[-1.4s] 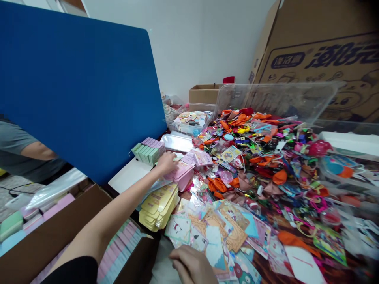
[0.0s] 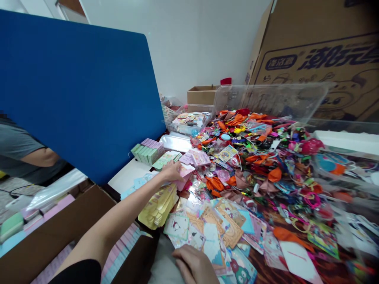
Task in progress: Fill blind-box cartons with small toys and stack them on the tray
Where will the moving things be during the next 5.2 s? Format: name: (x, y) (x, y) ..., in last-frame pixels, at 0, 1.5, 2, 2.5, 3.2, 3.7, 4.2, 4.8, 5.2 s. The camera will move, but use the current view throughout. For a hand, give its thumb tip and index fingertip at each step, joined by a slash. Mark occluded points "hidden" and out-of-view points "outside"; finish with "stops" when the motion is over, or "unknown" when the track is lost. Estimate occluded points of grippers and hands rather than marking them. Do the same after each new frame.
pink printed blind-box carton: (184, 170) (225, 259) (232, 254) (231, 266) (234, 275) (233, 281) (229, 274) (213, 221) (215, 221)
left hand: (181, 173)/(180, 166) (228, 241)/(238, 249) (224, 240)/(219, 214) (225, 250)/(228, 240) (227, 265)/(231, 233) (227, 275)/(232, 241) (231, 261)/(235, 243) (225, 239)/(216, 214) (223, 236)/(217, 215)
right hand: (178, 260)/(171, 261) (234, 239)/(224, 231) (246, 243)/(247, 234) (244, 247)/(242, 255) (238, 242)/(239, 250) (235, 248)/(241, 262) (243, 264)/(235, 254) (232, 228)/(234, 221) (246, 222)/(246, 223)

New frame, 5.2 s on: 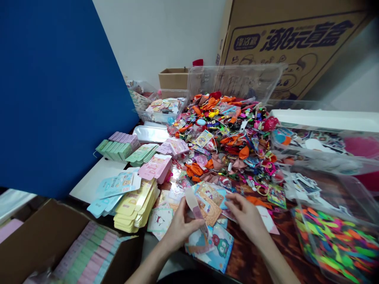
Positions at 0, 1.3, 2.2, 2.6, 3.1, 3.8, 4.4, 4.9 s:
pink printed blind-box carton: (195, 210) (198, 216) (193, 202) (193, 204) (187, 206) (196, 206) (195, 206) (197, 203)
orange biscuit-pattern card: (208, 202) (222, 218) (195, 198) (195, 201) (188, 204) (200, 203) (197, 204) hidden
small orange toy: hidden hidden hidden hidden (203, 166) (208, 165) (241, 171) (204, 194)
left hand: (204, 221)/(197, 201) (192, 228)/(201, 203) (196, 215)/(190, 190) (194, 219)/(191, 193) (189, 217)/(186, 191) (195, 222)/(190, 194) (194, 219)/(193, 190) (195, 213)/(197, 191)
right hand: (223, 200)/(222, 201) (223, 204)/(223, 211) (223, 162)/(230, 164) (215, 166)/(214, 166) (206, 158)/(206, 160) (210, 165)/(207, 164) (245, 165)/(250, 170) (206, 190)/(206, 198)

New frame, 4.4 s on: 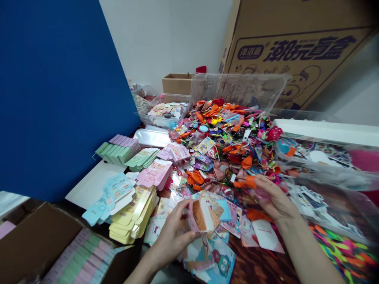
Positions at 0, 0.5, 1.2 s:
small orange toy: (246, 183) (207, 206) hidden
left hand: (195, 232)/(195, 201) (197, 226)/(199, 202) (208, 229)/(206, 204)
right hand: (251, 178)/(255, 182) (209, 202)/(209, 210) (210, 205)/(206, 196)

